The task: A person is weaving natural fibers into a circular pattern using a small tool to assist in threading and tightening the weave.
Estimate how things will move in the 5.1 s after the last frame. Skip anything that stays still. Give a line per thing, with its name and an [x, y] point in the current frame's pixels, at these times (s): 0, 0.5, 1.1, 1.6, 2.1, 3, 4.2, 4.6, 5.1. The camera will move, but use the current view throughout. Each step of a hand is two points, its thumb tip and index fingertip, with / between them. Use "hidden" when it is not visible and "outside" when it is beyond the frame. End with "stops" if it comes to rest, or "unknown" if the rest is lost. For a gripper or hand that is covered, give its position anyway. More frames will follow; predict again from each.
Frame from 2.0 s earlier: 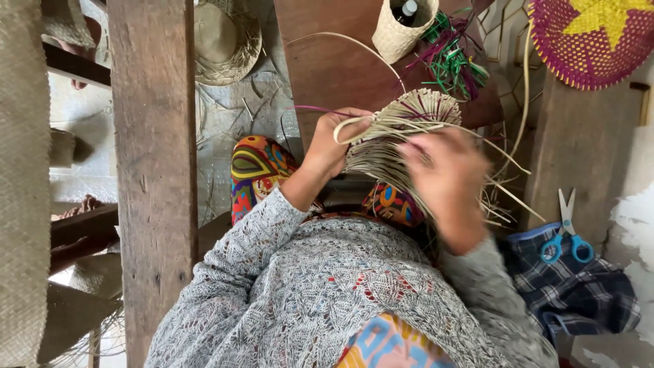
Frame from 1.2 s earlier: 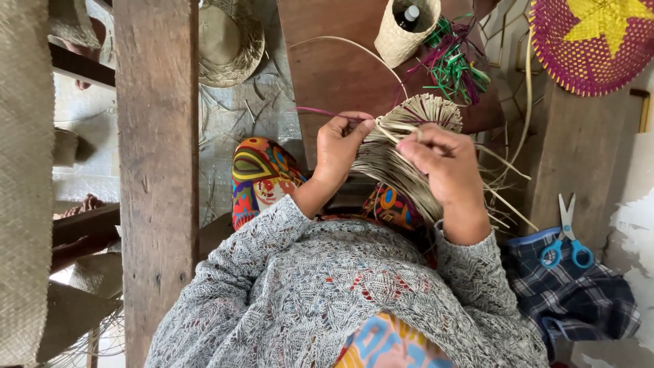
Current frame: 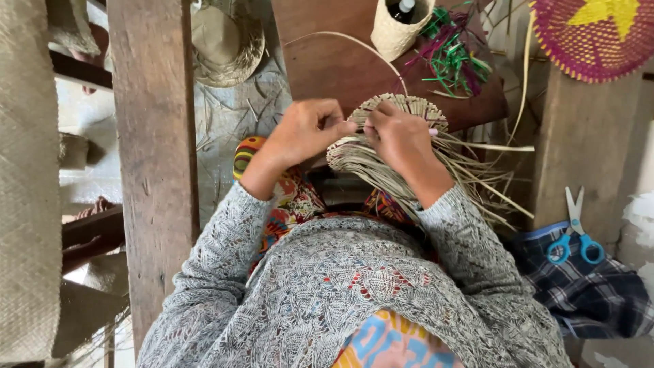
round woven straw piece with loose fibers: [391, 136] [376, 139] [378, 140] [379, 140] [381, 138] [400, 131] [395, 131] stops
small lilac-handled weaving tool: [424, 132] [409, 126] [406, 127] [409, 133] hidden hidden hidden hidden hidden
thin purple fiber strand: hidden hidden hidden hidden hidden [342, 113] [325, 105] [313, 130] [314, 130]
left hand: [352, 130]/[338, 130] [318, 131]/[322, 137] [332, 138]/[326, 142] [328, 139]/[328, 143] [326, 117]/[315, 111] [360, 127]/[356, 125] [368, 124]/[361, 112] [362, 124]/[356, 114] [345, 111]/[350, 104]
right hand: [367, 131]/[370, 128] [355, 136]/[358, 131] [358, 133]/[362, 137] [371, 136]/[369, 138] [397, 133]/[404, 130] [469, 124]/[466, 114] [390, 125]/[392, 125] stops

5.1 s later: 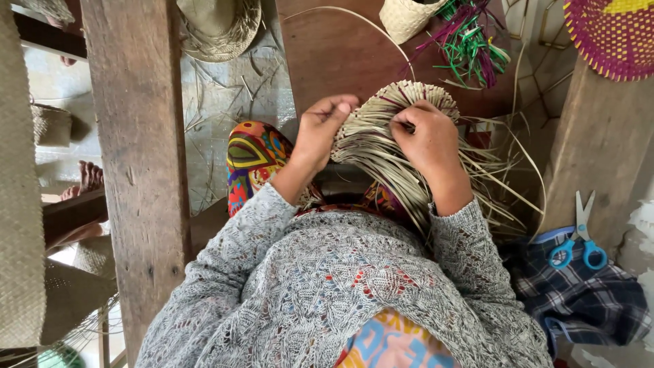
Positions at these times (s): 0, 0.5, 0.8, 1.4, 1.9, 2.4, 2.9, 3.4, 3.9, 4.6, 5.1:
round woven straw piece with loose fibers: [394, 127] [397, 128] [399, 130] [398, 128] [399, 128] [400, 128] [400, 129] [400, 129] [400, 130] [408, 132] [421, 137]
thin purple fiber strand: [313, 121] [314, 121] [305, 125] [304, 125] [303, 123] [303, 124] [305, 125] [304, 121] [320, 105] [345, 83] [345, 83]
left hand: [347, 102]/[353, 95] [365, 118]/[360, 107] [365, 117]/[362, 107] [361, 113]/[359, 101] [362, 112]/[360, 102] [361, 113]/[362, 102] [366, 116]/[361, 105] [363, 113]/[362, 108] [367, 131]/[361, 120] [379, 203]/[367, 205] [395, 224]/[405, 208]
right hand: [393, 122]/[395, 121] [389, 124]/[396, 124] [393, 118]/[393, 115] [392, 121]/[389, 116] [391, 112]/[401, 118] [392, 119]/[395, 115] [392, 121]/[394, 121] [392, 121]/[395, 120] [406, 116]/[406, 110] [406, 101]/[401, 103] [409, 102]/[407, 103]

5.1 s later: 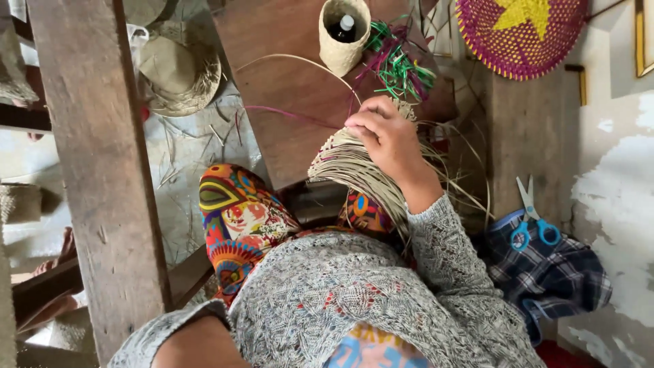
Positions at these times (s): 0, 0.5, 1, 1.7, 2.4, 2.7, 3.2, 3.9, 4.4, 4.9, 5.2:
round woven straw piece with loose fibers: [368, 151] [366, 152] [363, 151] [355, 157] [368, 153] [366, 148] [363, 148] [360, 146] [356, 147] [341, 167] [341, 167]
thin purple fiber strand: [296, 114] [296, 114] [296, 114] [296, 114] [303, 133] [340, 161] [302, 186] [363, 159] [388, 155] hidden hidden
left hand: [344, 228]/[348, 212] [333, 249]/[364, 216] [317, 220]/[344, 173] [339, 222]/[315, 230] [345, 143]/[344, 139] [340, 141]/[337, 136] [336, 144]/[334, 137] [328, 140]/[325, 135] [312, 135]/[313, 132] [379, 178]/[385, 150] [338, 154]/[336, 159]
right hand: [351, 123]/[349, 125] [351, 126]/[350, 126] [353, 126]/[352, 125] [352, 130]/[352, 130] [339, 139]/[338, 134] [341, 179]/[343, 184] [357, 166]/[356, 161] [375, 174]/[373, 172] [457, 168]/[452, 173] [371, 167]/[391, 168] [359, 179]/[370, 173]

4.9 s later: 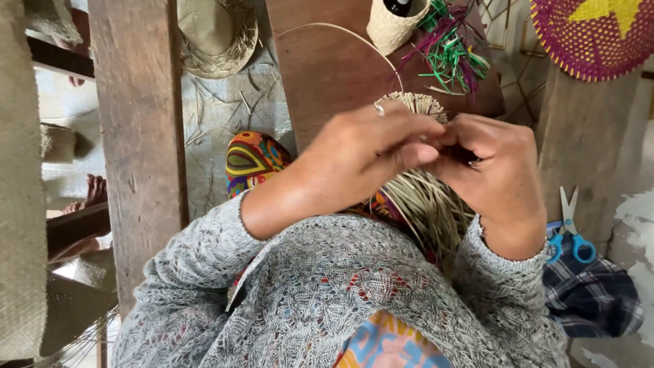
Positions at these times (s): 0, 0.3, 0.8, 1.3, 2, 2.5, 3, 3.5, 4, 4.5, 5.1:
round woven straw piece with loose fibers: [401, 138] [401, 138] [401, 138] [372, 140] [388, 131] [391, 118] [392, 116] [389, 113] [389, 113] [393, 113] [403, 126]
small lilac-handled weaving tool: hidden hidden hidden hidden [440, 149] [440, 138] [442, 129] [438, 120] [433, 123] hidden hidden
thin purple fiber strand: hidden hidden hidden [305, 166] [312, 141] [315, 142] [315, 137] [315, 139] [316, 138] [315, 122] [332, 106]
left hand: [430, 157]/[440, 129] [388, 127]/[385, 132] [294, 132]/[270, 107] [228, 126]/[239, 129] [355, 128]/[349, 117] [358, 121]/[355, 113] [359, 118]/[357, 113] [363, 117]/[361, 111] [361, 117]/[358, 109] [363, 114]/[364, 104] [371, 107]/[375, 107]
right hand: [415, 148]/[436, 152] [402, 158]/[414, 154] [434, 106]/[446, 119] [394, 139]/[390, 135] [378, 132]/[371, 132] [382, 119]/[372, 120] [382, 118]/[370, 124] [373, 114]/[369, 117] [370, 114]/[366, 115] [374, 113]/[376, 116] [386, 112]/[389, 113]

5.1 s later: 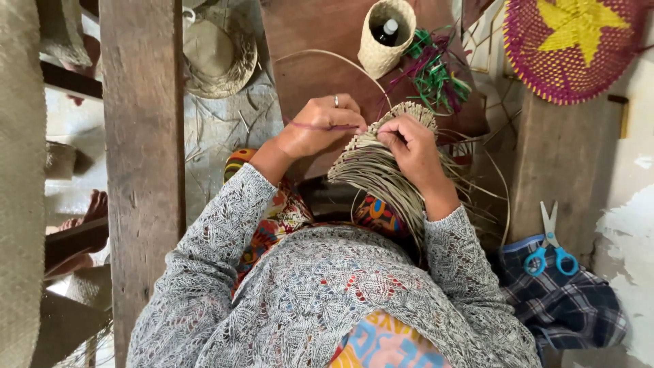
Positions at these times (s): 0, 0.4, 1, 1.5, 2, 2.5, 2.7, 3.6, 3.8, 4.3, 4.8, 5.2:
round woven straw piece with loose fibers: [386, 148] [386, 148] [379, 159] [381, 163] [375, 154] [374, 148] [374, 149] [372, 148] [373, 149] [380, 146] [382, 147] [378, 143]
small lilac-handled weaving tool: hidden hidden [377, 153] [377, 153] [363, 149] [377, 144] [379, 146] hidden hidden hidden hidden hidden
thin purple fiber strand: [325, 128] [329, 142] [337, 165] [336, 177] hidden hidden hidden hidden hidden hidden [335, 138] [365, 125]
left hand: [361, 129]/[365, 129] [369, 129]/[373, 121] [360, 145]/[356, 145] [388, 124]/[392, 117] [344, 155]/[348, 146] [337, 147]/[335, 139] [334, 142]/[333, 135] [336, 141]/[336, 134] [342, 140]/[341, 124] [345, 151]/[329, 145] [366, 141]/[361, 126] [351, 131]/[346, 121]
right hand: [375, 133]/[378, 134] [381, 124]/[382, 127] [377, 122]/[380, 118] [367, 132]/[376, 136] [359, 152]/[357, 145] [372, 146]/[366, 137] [372, 143]/[365, 138] [371, 143]/[363, 139] [367, 143]/[359, 142] [390, 137]/[372, 131] [392, 143]/[375, 134] [418, 149]/[393, 125]

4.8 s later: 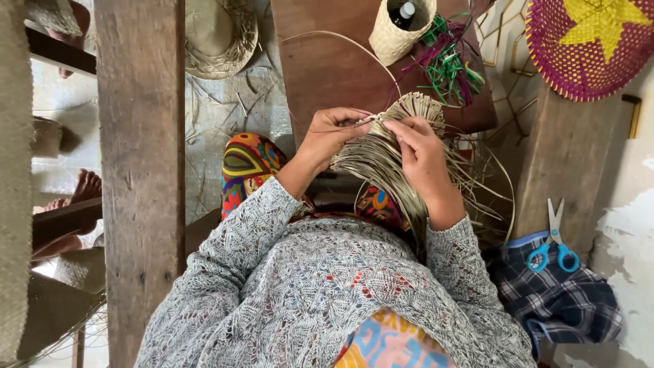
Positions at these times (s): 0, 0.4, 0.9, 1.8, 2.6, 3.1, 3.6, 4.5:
thin purple fiber strand: [342, 127] [374, 115] [363, 112] [343, 108] hidden hidden hidden hidden
left hand: [375, 131]/[371, 115] [359, 119]/[354, 109] [359, 117]/[354, 107] [349, 111]/[346, 103] [358, 125]/[354, 107] [360, 125]/[356, 110] stops
right hand: [402, 134]/[385, 124] [427, 141]/[404, 115] [400, 123]/[403, 120] [419, 149]/[421, 150] [446, 135]/[438, 122] [380, 121]/[374, 121] [380, 127]/[372, 127] [386, 134]/[392, 132]

